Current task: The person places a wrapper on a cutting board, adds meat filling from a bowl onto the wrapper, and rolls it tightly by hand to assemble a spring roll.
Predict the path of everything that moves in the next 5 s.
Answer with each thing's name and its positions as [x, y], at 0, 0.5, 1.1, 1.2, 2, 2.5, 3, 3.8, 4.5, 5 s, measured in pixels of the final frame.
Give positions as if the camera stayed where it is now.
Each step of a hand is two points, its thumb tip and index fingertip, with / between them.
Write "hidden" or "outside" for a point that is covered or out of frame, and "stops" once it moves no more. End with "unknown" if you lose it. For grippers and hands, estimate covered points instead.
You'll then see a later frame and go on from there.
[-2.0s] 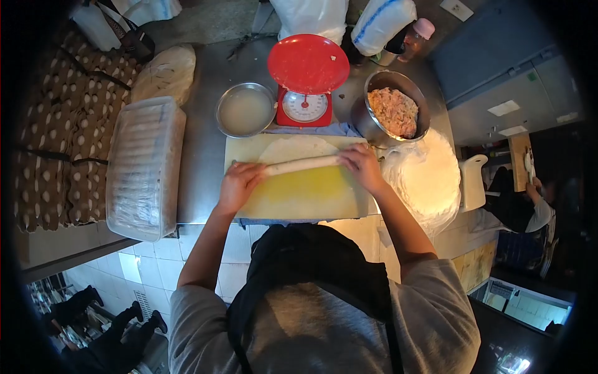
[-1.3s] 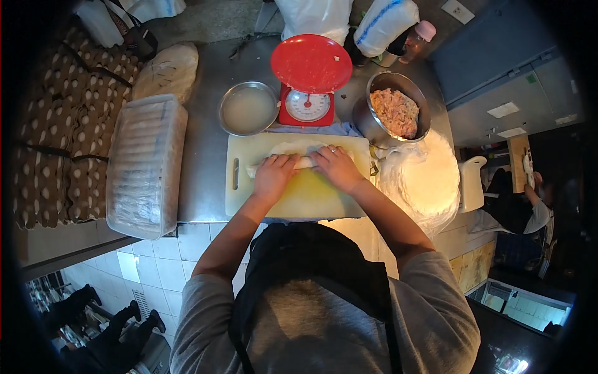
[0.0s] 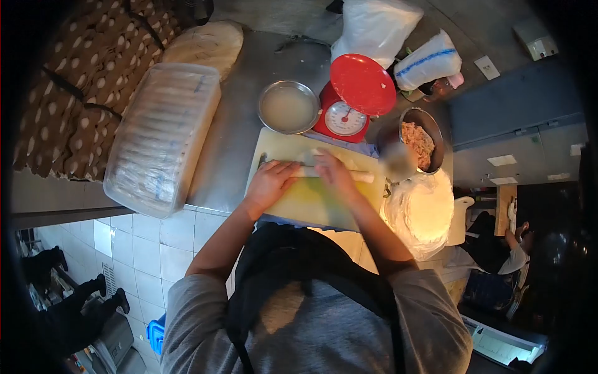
long pale spring roll: [314, 172] [314, 172] [314, 173] [314, 174] [317, 173] [320, 172] [320, 173] [323, 174] [324, 173] [332, 174]
right hand: [312, 170]/[319, 150] [310, 155]/[323, 130] [296, 185]/[301, 156] [303, 176]/[314, 148] [320, 172]/[331, 151] [331, 174]/[348, 155] [330, 153]/[343, 132] [352, 177]/[357, 164] [349, 176]/[362, 160] [510, 316]/[515, 301]

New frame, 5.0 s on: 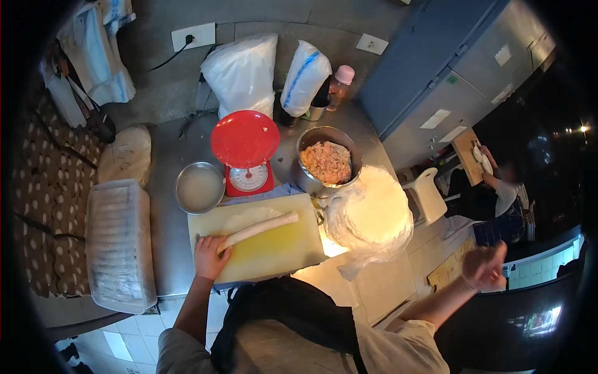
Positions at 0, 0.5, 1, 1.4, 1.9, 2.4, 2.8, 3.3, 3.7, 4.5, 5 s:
long pale spring roll: [256, 229] [253, 230] [258, 227] [252, 219] [274, 250] [263, 232] [264, 232] [290, 230] [297, 245] [305, 241] [310, 235]
left hand: [228, 249]/[223, 239] [233, 250]/[225, 238] [237, 242]/[237, 233] [243, 230]/[241, 216] [252, 260]/[251, 252] [249, 259]/[248, 250] [251, 255]/[249, 245] [318, 236]/[303, 230] [316, 245]/[314, 236] [332, 255]/[320, 250] [331, 253]/[321, 247]
right hand: [497, 280]/[495, 261] [477, 286]/[472, 262] [286, 224]/[282, 218] [266, 220]/[259, 209] [297, 248]/[299, 242] [263, 241]/[258, 222] [263, 238]/[261, 227] [316, 263]/[330, 234] [296, 270]/[290, 241] [332, 258]/[309, 240] [356, 252]/[317, 238]

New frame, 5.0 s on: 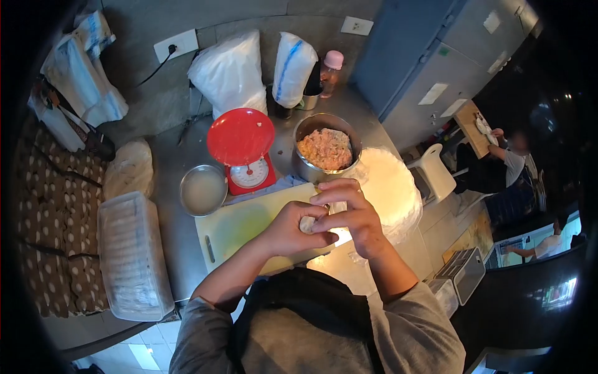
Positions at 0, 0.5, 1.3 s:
long pale spring roll: [308, 224] [304, 224] [294, 210]
left hand: [333, 240]/[322, 235] [324, 231]/[318, 226] [246, 200]/[252, 189]
right hand: [354, 237]/[315, 226] [316, 249]/[310, 227] [328, 216]/[321, 201]

